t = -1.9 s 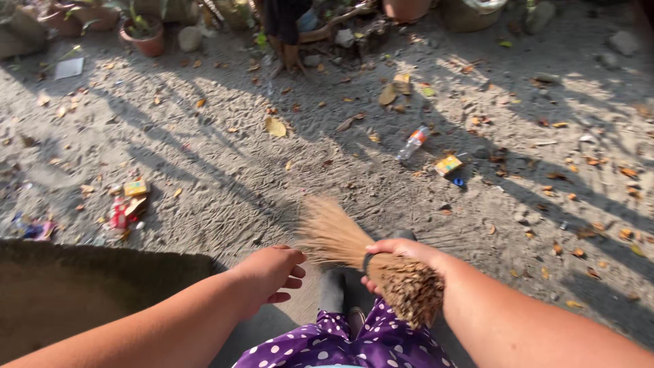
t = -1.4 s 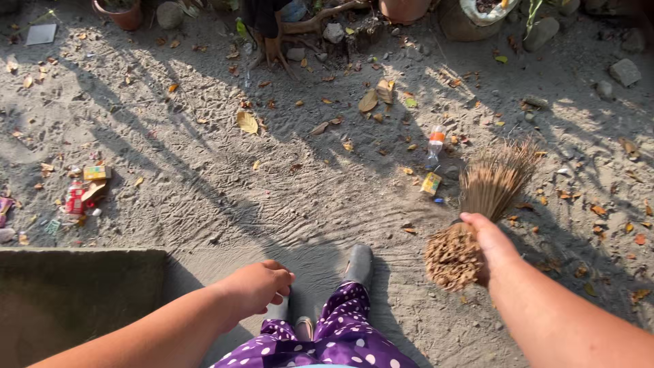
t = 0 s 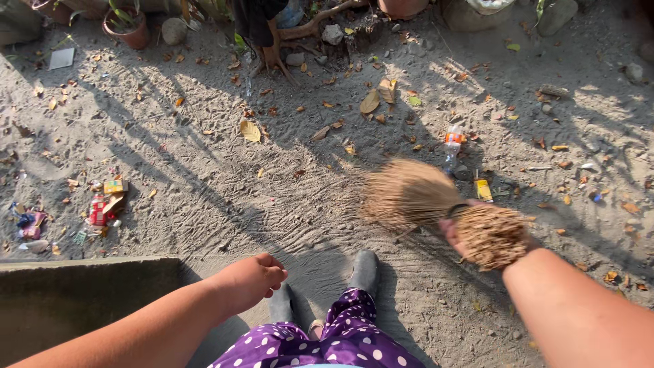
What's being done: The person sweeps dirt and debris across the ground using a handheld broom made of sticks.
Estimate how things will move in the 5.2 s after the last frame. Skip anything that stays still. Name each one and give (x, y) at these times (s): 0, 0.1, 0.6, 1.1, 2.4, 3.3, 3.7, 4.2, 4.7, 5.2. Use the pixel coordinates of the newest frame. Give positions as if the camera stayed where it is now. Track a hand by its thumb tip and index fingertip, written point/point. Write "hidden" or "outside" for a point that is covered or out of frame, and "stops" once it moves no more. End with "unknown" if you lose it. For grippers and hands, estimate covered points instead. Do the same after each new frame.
stick broom: (445, 212) (491, 210) (468, 261) (558, 252) (259, 174) (475, 87) (348, 92) (493, 79) (405, 77) (445, 48)
clear plastic bottle with orange label: (453, 148) (453, 148) (653, 140) outside hidden hidden hidden hidden hidden hidden
yellow juice carton: (483, 190) (483, 190) (483, 190) (520, 193) (530, 192) stops
left hand: (284, 274)/(283, 278) (280, 276)/(281, 278) (301, 270)/(299, 274) (286, 268)/(284, 275) (170, 219)/(174, 224) (254, 163)/(254, 172) (299, 120)/(294, 130) (311, 119)/(308, 128) (310, 112)/(306, 124) (304, 110)/(299, 120)
right hand: (469, 204)/(448, 218) (528, 207)/(497, 211) (483, 265)/(458, 276) (570, 243)/(548, 254) (246, 178)/(251, 188) (461, 91)/(470, 99) (362, 83)/(354, 110) (501, 66)/(498, 86) (420, 59)/(413, 86) (439, 45)/(431, 71)

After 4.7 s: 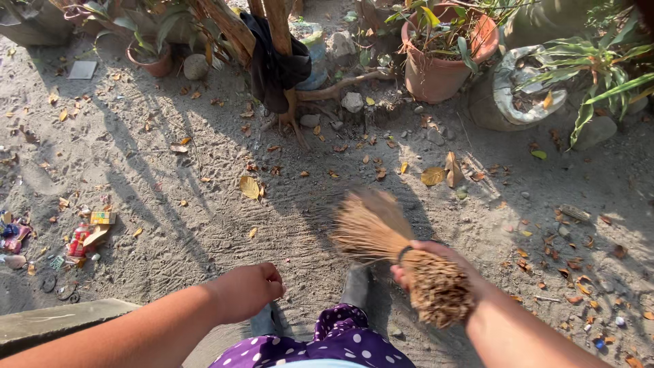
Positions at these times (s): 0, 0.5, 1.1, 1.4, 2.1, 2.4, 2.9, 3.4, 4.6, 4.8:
stick broom: (399, 250) (446, 245) (524, 204) (510, 237) (577, 239) (432, 288) (250, 219) (333, 178) (347, 144) (332, 124)
left hand: (279, 291)/(275, 292) (274, 284)/(270, 282) (270, 299)/(265, 296) (284, 294)/(280, 290) (241, 313)/(236, 311) (221, 301)/(221, 301) (157, 280)/(162, 280) (121, 269)/(129, 276) (256, 197)/(256, 206) (261, 177)/(260, 185)
right hand: (417, 241)/(406, 258) (439, 243)/(426, 261) (557, 200)/(527, 217) (505, 229)/(487, 245) (490, 211)/(486, 226) (370, 254)/(374, 267) (257, 228)/(264, 244) (316, 185)/(325, 185) (338, 158)/(349, 168) (357, 129)/(358, 132)

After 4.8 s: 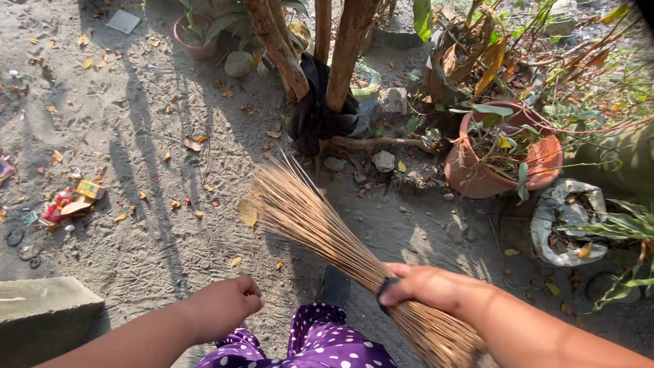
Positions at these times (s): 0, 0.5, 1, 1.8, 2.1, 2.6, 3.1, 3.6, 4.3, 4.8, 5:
stick broom: (358, 261) (330, 249) (304, 226) (99, 203) (235, 205) (301, 219) (343, 192) (412, 184) (396, 209) (157, 243) (209, 241)
left hand: (258, 306)/(255, 303) (235, 324)/(247, 314) (191, 280)/(197, 281) (33, 289)/(42, 297) (47, 270)/(57, 280) (51, 269)/(55, 279) (126, 265)/(129, 270) (215, 273)/(222, 271) (203, 291)/(205, 293) (119, 316)/(122, 317) (77, 319)/(84, 324)
right hand: (385, 297)/(383, 274) (320, 265)/(324, 265) (353, 273)/(357, 259) (106, 213)/(111, 230) (248, 235)/(260, 245) (349, 239)/(347, 215) (361, 223)/(369, 191) (451, 217)/(442, 183) (452, 239)/(442, 226) (169, 252)/(179, 255) (226, 253)/(239, 275)

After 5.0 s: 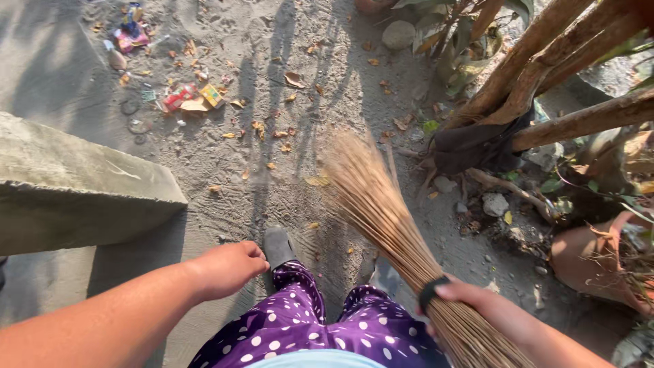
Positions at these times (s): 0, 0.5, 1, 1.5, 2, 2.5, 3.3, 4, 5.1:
stick broom: (409, 256) (299, 243) (330, 172) (348, 58) (419, 35) outside outside outside outside
broad yellow leaf: (318, 180) (318, 180) (280, 142) (283, 139) (283, 139) (283, 139) (283, 139) (283, 139) hidden
left hand: (266, 266)/(260, 267) (208, 251)/(205, 259) (222, 221)/(224, 230) (259, 159)/(256, 167) (291, 112)/(291, 123) (278, 78)/(286, 93) (183, 34)/(189, 50) outside outside
right hand: (441, 288)/(428, 305) (291, 233)/(282, 248) (341, 195)/(335, 187) (347, 57)/(346, 75) (404, 29)/(403, 48) outside/(417, 19) outside outside outside

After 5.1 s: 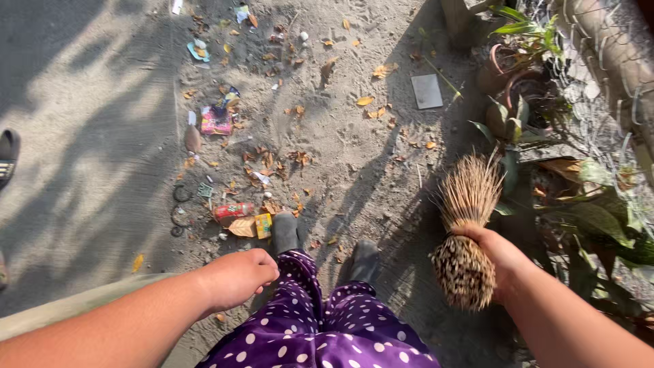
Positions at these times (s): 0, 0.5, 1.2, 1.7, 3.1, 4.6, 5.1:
stick broom: (467, 227) (326, 155) (397, 72) (480, 88) outside (463, 37) (416, 21)
left hand: (275, 275)/(274, 279) (226, 225)/(227, 235) (312, 144)/(311, 154) (392, 115)/(391, 126) (369, 108)/(371, 120) (368, 134)/(365, 146) (365, 157)/(360, 168)
right hand: (449, 229)/(438, 247) (337, 168)/(331, 171) (395, 66)/(390, 84) (478, 70)/(462, 82) outside/(439, 10) (455, 46)/(451, 57) (434, 51)/(428, 31)

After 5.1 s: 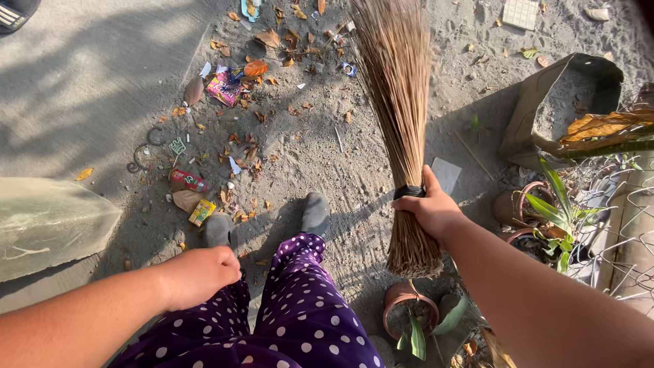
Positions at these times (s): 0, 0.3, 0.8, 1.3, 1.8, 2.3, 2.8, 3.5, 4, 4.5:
stick broom: (406, 153) (434, 171) (399, 86) (358, 127) (253, 293) (285, 129) (227, 273) outside outside outside
broad yellow leaf: hidden hidden hidden hidden (201, 306) (201, 306) (201, 306) (201, 306) (196, 292) (190, 277)
yellow juice carton: (202, 212) (202, 212) (202, 212) (202, 212) (202, 212) (202, 212) (202, 212) (202, 212) (202, 212) outside
small bottle with red label: (189, 181) (189, 181) (189, 181) (189, 181) (189, 181) (189, 181) (189, 181) (189, 181) (189, 181) outside
left hand: (240, 275)/(237, 277) (247, 266)/(245, 265) (217, 277)/(214, 275) (249, 260)/(255, 270) (238, 285)/(271, 315) (193, 319)/(215, 324) (161, 356)/(188, 346) outside outside outside
right hand: (397, 201)/(416, 168) (409, 164)/(398, 165) (392, 126)/(404, 101) (347, 136)/(349, 142) (256, 283)/(266, 290) (293, 144)/(297, 149) (234, 249)/(248, 266) outside (114, 361)/outside outside

